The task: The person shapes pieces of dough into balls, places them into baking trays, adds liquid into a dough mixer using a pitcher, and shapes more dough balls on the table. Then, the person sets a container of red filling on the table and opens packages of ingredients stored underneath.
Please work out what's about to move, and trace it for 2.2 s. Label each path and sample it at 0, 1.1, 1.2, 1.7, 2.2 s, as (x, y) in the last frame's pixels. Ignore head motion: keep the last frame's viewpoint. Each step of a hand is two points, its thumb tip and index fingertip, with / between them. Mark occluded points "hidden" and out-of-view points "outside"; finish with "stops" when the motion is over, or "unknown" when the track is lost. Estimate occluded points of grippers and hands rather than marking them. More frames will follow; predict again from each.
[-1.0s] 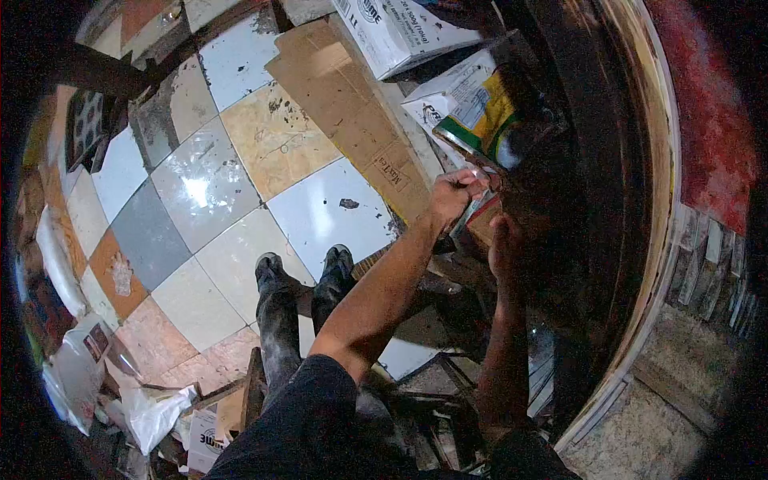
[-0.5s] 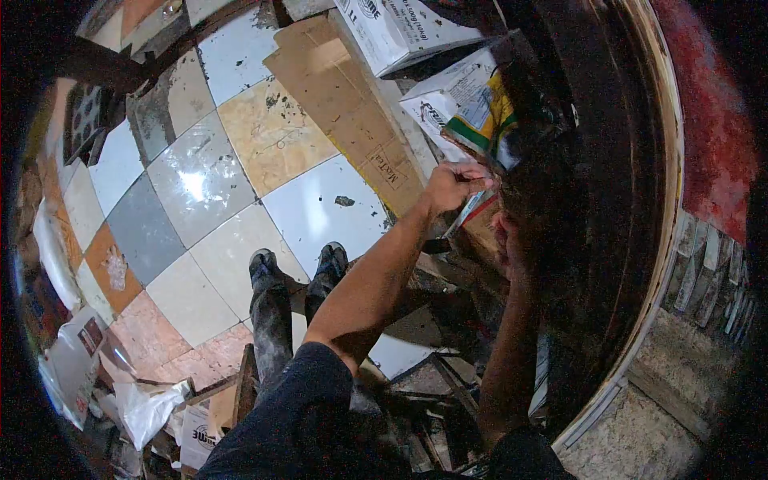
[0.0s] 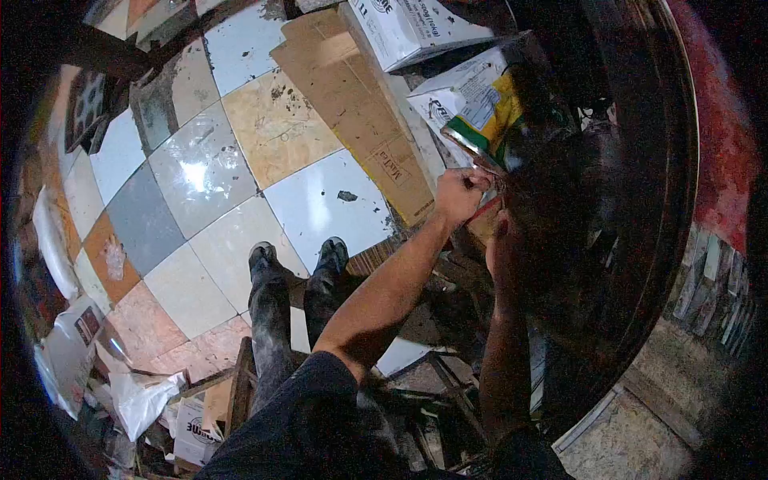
green and yellow plastic ingredient bag: (491, 125) (507, 115) (508, 114) (494, 113) (498, 99)
small knife: (502, 202) (507, 193) (506, 193) (509, 225) (503, 227)
left hand: (483, 177)/(482, 172) (492, 169)/(485, 148) (491, 166)/(486, 147) (473, 162)/(479, 147) (490, 130)/(496, 111)
right hand: (505, 213)/(500, 213) (511, 203)/(505, 214) (510, 204)/(505, 215) (510, 240)/(503, 250) (511, 243)/(497, 239)

